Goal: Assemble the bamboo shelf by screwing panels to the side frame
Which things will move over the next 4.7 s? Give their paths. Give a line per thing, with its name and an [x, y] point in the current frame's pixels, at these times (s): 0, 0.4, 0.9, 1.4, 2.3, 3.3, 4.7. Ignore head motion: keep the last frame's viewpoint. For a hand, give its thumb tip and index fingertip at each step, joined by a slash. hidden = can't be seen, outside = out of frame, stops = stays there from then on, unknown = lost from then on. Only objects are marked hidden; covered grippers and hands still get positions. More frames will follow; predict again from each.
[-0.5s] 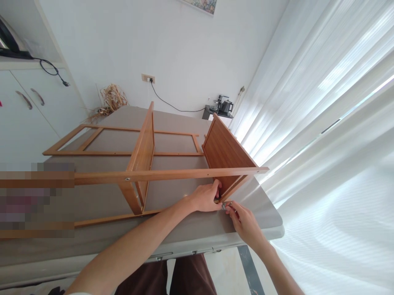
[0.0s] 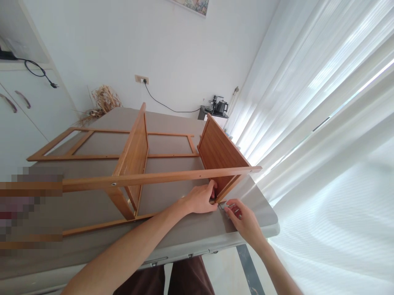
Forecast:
right hand: [227, 207]/[227, 207] [230, 211]/[223, 209] [232, 216]/[225, 213] [228, 216]/[224, 216] [227, 209]/[224, 213] [227, 207]/[224, 212] [227, 206]/[225, 211]

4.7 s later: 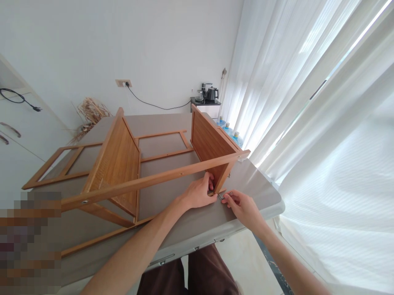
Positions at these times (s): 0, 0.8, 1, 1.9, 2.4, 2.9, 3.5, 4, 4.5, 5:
right hand: [226, 195]/[225, 200] [231, 199]/[226, 197] [231, 200]/[225, 199] [232, 199]/[225, 200] [232, 200]/[224, 200] [234, 202]/[227, 201] [229, 201]/[224, 203] [227, 200]/[223, 202] stops

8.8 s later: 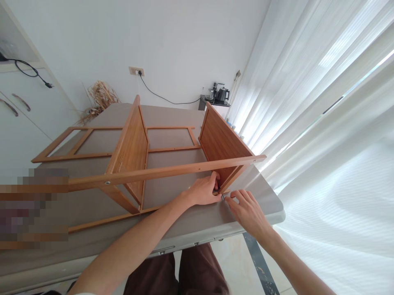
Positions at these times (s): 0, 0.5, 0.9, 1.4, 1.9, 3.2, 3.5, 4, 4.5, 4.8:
small metal hex key: [224, 198] [224, 198] [224, 199] [229, 200] [235, 200] [231, 194] [226, 195] [226, 197] stops
right hand: [233, 202]/[226, 201] [231, 201]/[227, 200] [231, 203]/[226, 201] [233, 204]/[229, 202] [236, 194]/[239, 190] [233, 196]/[233, 201] [230, 197]/[230, 201] [230, 199]/[229, 203] stops

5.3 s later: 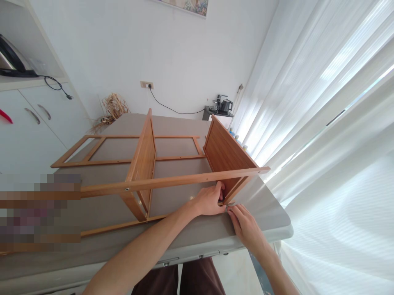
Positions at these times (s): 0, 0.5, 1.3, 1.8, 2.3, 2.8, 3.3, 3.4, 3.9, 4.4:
right hand: [232, 213]/[229, 218] [234, 211]/[232, 216] [234, 213]/[232, 218] [234, 212]/[234, 219] [233, 209]/[233, 215] [237, 209]/[237, 210] [237, 213]/[232, 212] [237, 212]/[232, 213] [239, 213]/[232, 213] [240, 215]/[231, 211]

